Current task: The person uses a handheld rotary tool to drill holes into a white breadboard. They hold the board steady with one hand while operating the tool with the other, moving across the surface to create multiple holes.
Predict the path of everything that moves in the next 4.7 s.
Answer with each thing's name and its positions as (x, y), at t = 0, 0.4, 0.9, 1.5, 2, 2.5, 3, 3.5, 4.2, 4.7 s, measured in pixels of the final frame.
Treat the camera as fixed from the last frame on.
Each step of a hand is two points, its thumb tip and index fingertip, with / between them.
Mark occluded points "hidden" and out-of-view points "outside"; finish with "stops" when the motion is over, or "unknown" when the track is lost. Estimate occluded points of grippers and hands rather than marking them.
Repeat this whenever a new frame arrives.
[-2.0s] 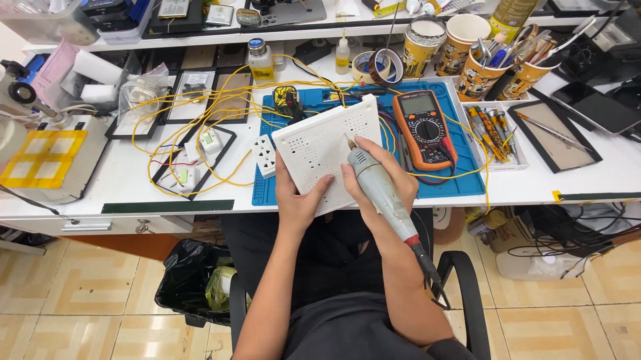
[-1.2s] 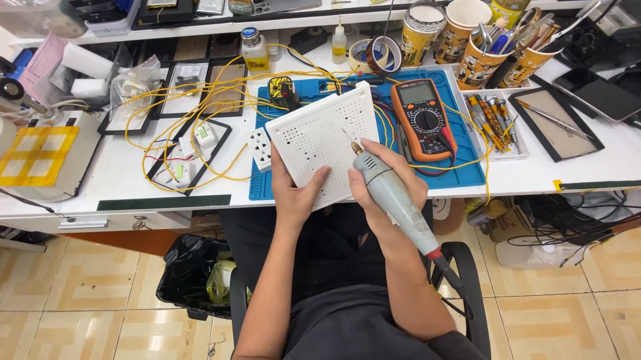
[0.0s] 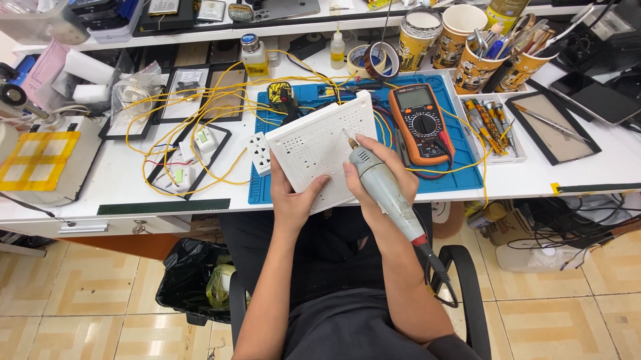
gray corded rotary tool: (387, 192) (386, 189) (382, 187) (385, 196) (403, 193) (401, 193) (399, 188) (393, 180) (413, 191) (408, 191)
right hand: (346, 160)/(359, 138) (346, 157)/(359, 136) (345, 154)/(358, 132) (348, 163)/(362, 140) (361, 163)/(373, 140) (359, 158)/(373, 135) (354, 153)/(370, 130) (349, 155)/(362, 129) (372, 158)/(384, 135) (365, 155)/(379, 133)

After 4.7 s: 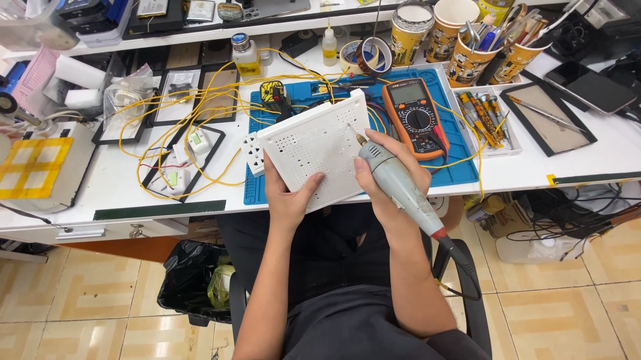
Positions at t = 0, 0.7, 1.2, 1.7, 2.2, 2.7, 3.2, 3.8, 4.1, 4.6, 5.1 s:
gray corded rotary tool: (401, 187) (395, 181) (387, 179) (393, 187) (407, 187) (406, 189) (405, 189) (400, 185) stops

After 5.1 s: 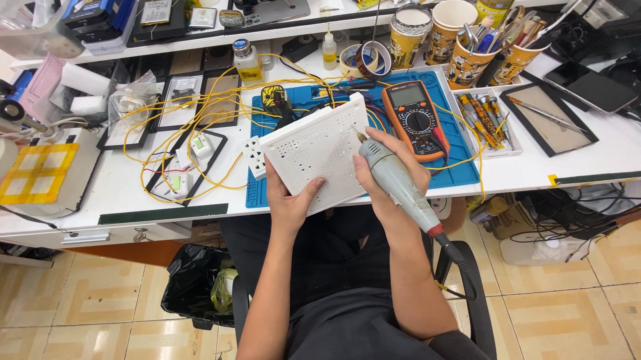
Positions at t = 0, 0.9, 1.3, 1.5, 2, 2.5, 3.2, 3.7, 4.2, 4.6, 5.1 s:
gray corded rotary tool: (399, 183) (404, 200) (332, 224) (326, 222) (325, 221) (326, 223) (315, 212) (309, 215) (313, 219) (316, 221) (326, 235)
right hand: (354, 150)/(369, 129) (357, 166)/(370, 140) (290, 198)/(299, 174) (285, 195)/(292, 174) (283, 195)/(290, 173) (283, 197)/(290, 175) (277, 193)/(278, 165) (275, 194)/(276, 166) (278, 194)/(280, 168) (278, 198)/(284, 169) (286, 204)/(288, 180)

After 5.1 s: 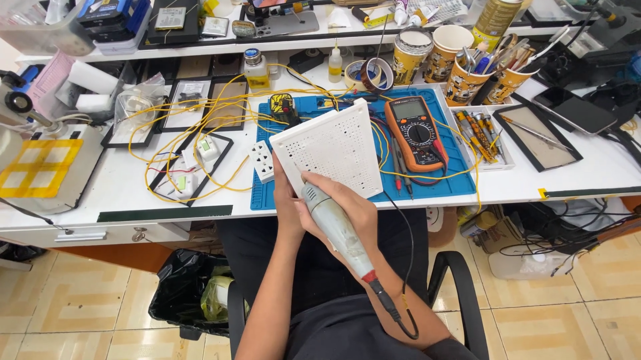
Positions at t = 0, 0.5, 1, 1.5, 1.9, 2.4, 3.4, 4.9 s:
gray corded rotary tool: (337, 228) (342, 223) (336, 218) (336, 218) (331, 214) (330, 213) (328, 214) (344, 217)

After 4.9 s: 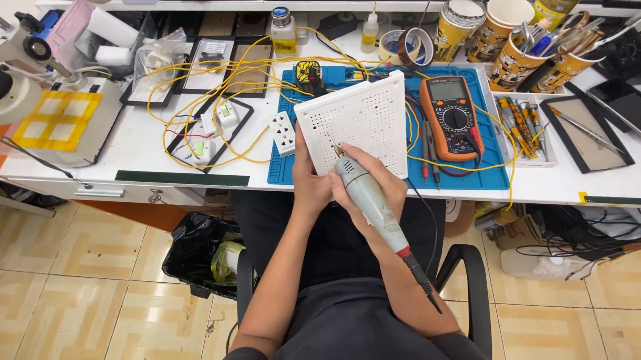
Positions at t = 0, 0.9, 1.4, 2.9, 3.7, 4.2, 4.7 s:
gray corded rotary tool: (372, 203) (366, 201) (361, 194) (372, 198) (367, 193) (362, 186) (362, 192)
right hand: (333, 172)/(344, 148) (326, 170)/(338, 146) (321, 167)/(332, 140) (334, 165)/(345, 141) (326, 166)/(338, 140) (327, 162)/(334, 133) (328, 167)/(338, 137)

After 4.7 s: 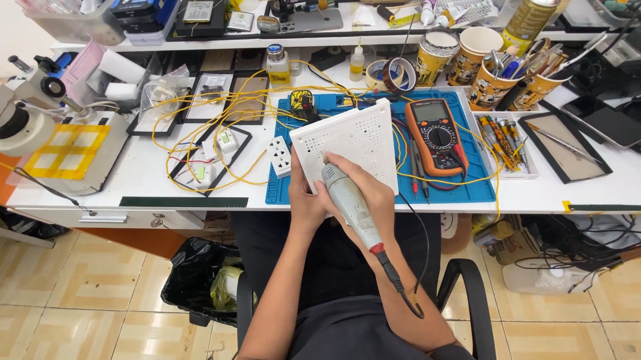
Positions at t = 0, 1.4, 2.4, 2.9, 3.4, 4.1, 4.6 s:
gray corded rotary tool: (352, 205) (365, 210) (349, 195) (354, 211) (373, 216) (362, 211) (361, 209)
right hand: (320, 184)/(327, 155) (329, 180)/(338, 160) (315, 174)/(323, 149) (321, 183)/(329, 159) (334, 184)/(343, 164) (326, 182)/(335, 160) (325, 183)/(333, 159)

